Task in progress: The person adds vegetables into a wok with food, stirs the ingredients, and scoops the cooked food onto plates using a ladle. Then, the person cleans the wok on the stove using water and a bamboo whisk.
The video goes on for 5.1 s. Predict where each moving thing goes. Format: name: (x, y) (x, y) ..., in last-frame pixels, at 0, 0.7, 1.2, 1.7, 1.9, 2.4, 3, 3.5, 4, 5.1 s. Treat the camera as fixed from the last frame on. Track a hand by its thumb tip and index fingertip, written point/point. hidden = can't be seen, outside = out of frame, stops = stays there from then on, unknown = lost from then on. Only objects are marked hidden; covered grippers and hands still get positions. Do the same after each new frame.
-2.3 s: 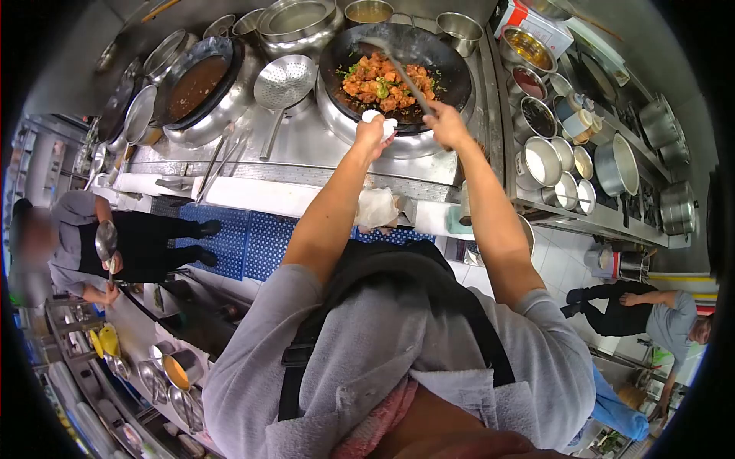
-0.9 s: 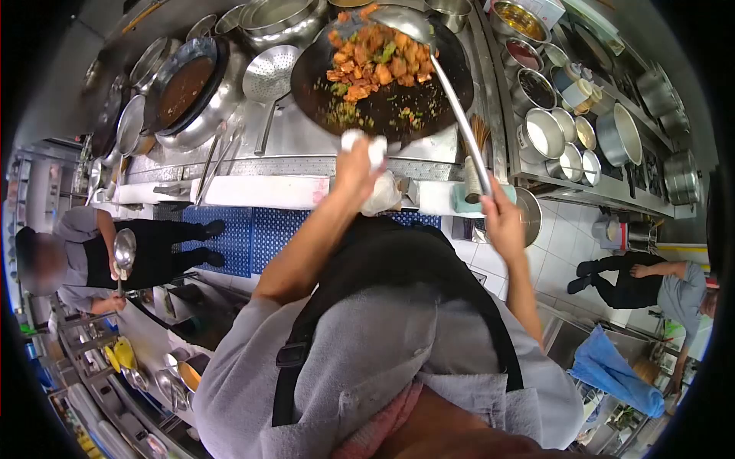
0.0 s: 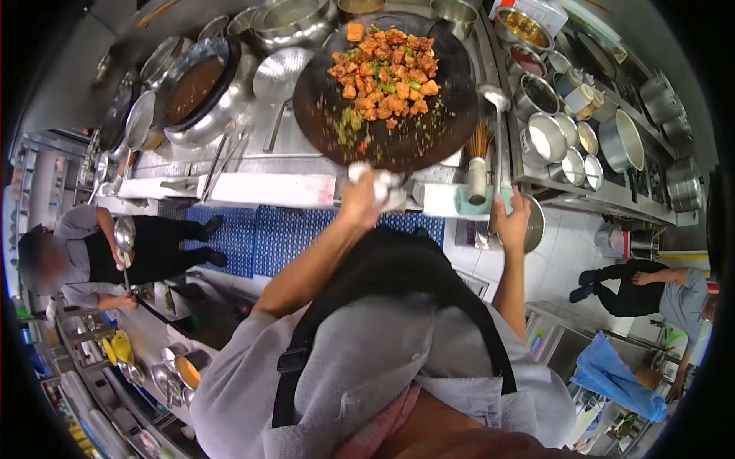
black two-handled wok: (386, 93) (391, 66) (393, 66) (385, 111) (382, 145) stops
folded white cloth: (371, 180) (378, 113) (378, 120) (364, 196) (369, 242) (286, 180) hidden hidden hidden hidden
steel tongs with black grips: hidden hidden hidden hidden hidden hidden (198, 417) (198, 417) (179, 420) (229, 437)
orange fried meat pieces: (385, 72) (387, 83) (391, 76) (383, 99) (382, 137) (381, 151) stops
left hand: (374, 164)/(378, 159) (378, 106)/(384, 109) (381, 118)/(382, 119) (371, 188)/(373, 185) (372, 233)/(374, 232) (294, 182)/(283, 175) (269, 256)/(253, 257) (203, 419)/(193, 419) (196, 426)/(190, 427) (215, 427)/(224, 429)
right hand: (492, 203)/(502, 193) (442, 248)/(439, 250) (439, 254)/(442, 255) (410, 228)/(416, 216) (407, 223)/(410, 213) (410, 223)/(412, 216) (366, 240)/(364, 237) (330, 301)/(327, 292) (270, 351)/(263, 347) (139, 376)/(136, 378)

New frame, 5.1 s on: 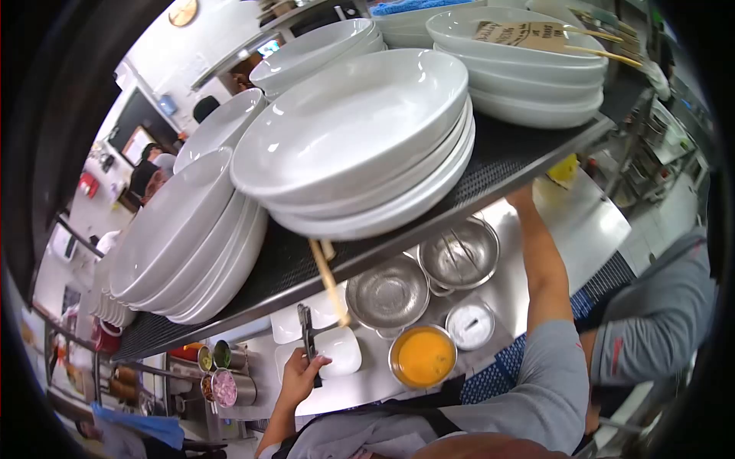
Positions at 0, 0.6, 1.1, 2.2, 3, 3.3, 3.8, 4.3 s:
steel tongs with black grips: (309, 342) (299, 348) (288, 327) outside outside outside hidden hidden
small steel bowl: hidden hidden (403, 283) outside outside outside outside outside
left hand: (320, 359)/(317, 356) (309, 352)/(304, 352) (271, 322)/(292, 321) outside outside outside outside outside
right hand: (507, 178)/(509, 167) (510, 169)/(511, 162) (397, 264)/(395, 256) outside unknown

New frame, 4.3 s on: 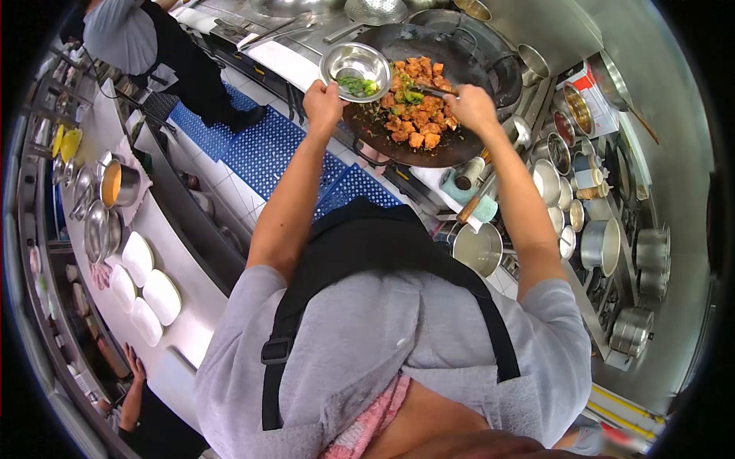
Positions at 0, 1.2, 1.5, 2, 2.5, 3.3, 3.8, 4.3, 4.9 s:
steel tongs with black grips: (434, 91) (430, 95) (463, 73) (434, 102) (425, 85) (426, 101) (459, 78) (410, 81) (170, 252)
small steel bowl: (355, 72) (354, 71) (351, 76) (361, 78) (334, 82) (331, 88) (392, 88) (373, 87) (157, 262)
green scallion pieces: (357, 86) (356, 83) (351, 90) (363, 89) (337, 94) (333, 101) (392, 99) (375, 95) (167, 257)
left hand: (334, 82)/(336, 93) (334, 83)/(334, 94) (331, 88)/(327, 98) (339, 90)/(339, 101) (310, 99)/(313, 109) (307, 105)/(309, 115) (365, 94)/(367, 102) (349, 105)/(353, 106) (168, 287)/(176, 287)
right hand: (450, 97)/(461, 99) (449, 99)/(458, 98) (478, 80)/(482, 76) (453, 114)/(464, 116) (438, 100)/(446, 100) (442, 104)/(450, 104) (481, 87)/(485, 81) (435, 100)/(437, 85) (170, 249)/(164, 224)

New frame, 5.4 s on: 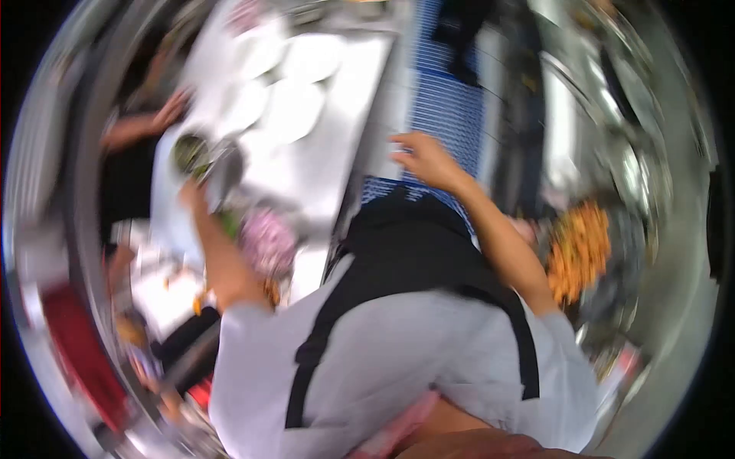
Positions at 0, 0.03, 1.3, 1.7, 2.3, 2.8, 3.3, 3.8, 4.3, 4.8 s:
black two-handled wok: (591, 258) (591, 258) (632, 285) (630, 278) (634, 280) stops
long steel ladle: hidden hidden (580, 355) (621, 315) (628, 310) (629, 310) (628, 331) (633, 298) (625, 305) (630, 310)
folded white cloth: hidden hidden (574, 184) (574, 184) (574, 184) (574, 184) (589, 196) (604, 210) (605, 263) (604, 261)
orange fried meat pieces: (578, 250) (578, 250) (620, 271) (628, 274) (632, 279) (641, 282) (636, 274) (640, 274) (644, 280) (646, 283)
left hand: (204, 177)/(200, 177) (203, 174)/(199, 173) (615, 287)/(610, 277) (607, 284)/(605, 274) (605, 285)/(604, 278) (600, 285)/(601, 279) (596, 224)/(610, 209) (603, 210)/(601, 214) (606, 264)/(605, 265) (606, 261)/(603, 263)
right hand: (394, 157)/(391, 140) (397, 158)/(394, 141) (530, 341)/(533, 344) (573, 343)/(583, 339) (587, 339)/(597, 335) (585, 339)/(598, 334) (595, 341)/(597, 343) (592, 317)/(604, 313) (583, 334)/(594, 330) (585, 341)/(596, 336)

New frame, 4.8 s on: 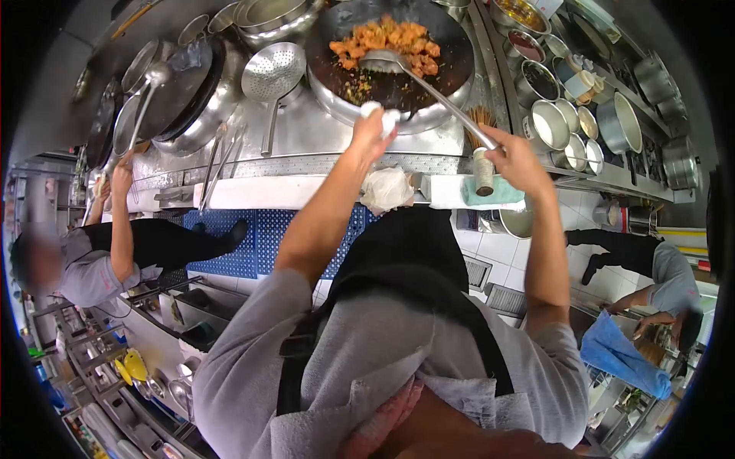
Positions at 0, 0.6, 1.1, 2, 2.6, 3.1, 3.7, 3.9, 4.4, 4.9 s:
black two-handled wok: (389, 53) (402, 58) (415, 208) (348, 418) (345, 412) (333, 419) (346, 400) (360, 393) (345, 424) (330, 429)
long steel ladle: (438, 96) (488, 73) (452, 161) (311, 439) (301, 428) (290, 420) (352, 346) (360, 335) (317, 410) (299, 456)
folded white cloth: (381, 117) (391, 124) (424, 264) (395, 393) (395, 390) (372, 392) (377, 374) (393, 369) (383, 394) (376, 401)
orange fried meat pieces: (386, 46) (392, 65) (375, 186) (348, 396) (340, 389) (328, 396) (337, 381) (352, 373) (335, 396) (330, 404)
left hand: (381, 110)/(385, 112) (388, 114)/(393, 115) (416, 252)/(414, 245) (392, 387)/(387, 382) (395, 383)/(390, 378) (366, 389)/(365, 382) (368, 372)/(368, 366) (384, 368)/(383, 362) (376, 390)/(372, 385) (373, 395)/(368, 390)
right hand: (496, 158)/(489, 131) (507, 161)/(512, 130) (499, 184)/(475, 167) (330, 428)/(315, 424) (325, 410)/(302, 414) (338, 402)/(308, 401) (378, 327)/(357, 324) (385, 318)/(368, 316) (341, 395)/(325, 391) (311, 449)/(299, 445)

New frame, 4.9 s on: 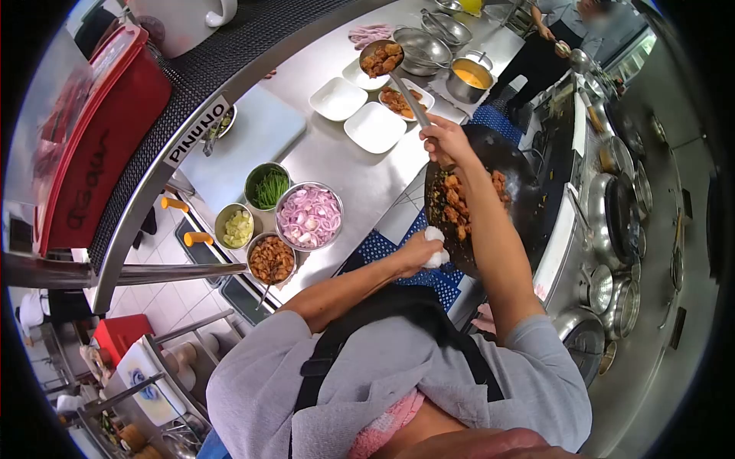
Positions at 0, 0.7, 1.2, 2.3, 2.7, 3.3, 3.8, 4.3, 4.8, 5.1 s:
black two-handled wok: (485, 201) (477, 213) (477, 220) (476, 234) (473, 234) (474, 244) (474, 244) (503, 220) (506, 214) (482, 233)
long steel ladle: (415, 104) (396, 102) (418, 96) (508, 271) (479, 218) (416, 178) (420, 174) (553, 244) (505, 262) (504, 276)
folded white cloth: (435, 247) (430, 261) (428, 267) (431, 272) (431, 273) (427, 283) (430, 283) (462, 255) (464, 248) (434, 270)
orange fried meat pieces: (462, 202) (454, 212) (452, 218) (464, 243) (458, 237) (479, 255) (472, 254) (503, 224) (491, 212) (477, 236)
left hand: (442, 247)/(444, 243) (434, 261)/(437, 256) (433, 266)/(436, 262) (437, 269)/(437, 267) (437, 271)/(438, 269) (434, 280)/(434, 279) (436, 281)/(437, 280) (474, 243)/(474, 244) (469, 247)/(469, 247) (442, 267)/(440, 263)
right hand: (425, 131)/(421, 116) (412, 141)/(412, 118) (421, 143)/(428, 117) (513, 306)/(510, 288) (498, 272)/(493, 247) (432, 235)/(435, 205) (438, 235)/(442, 203) (529, 301)/(549, 275) (507, 301)/(504, 283) (503, 312)/(503, 295)

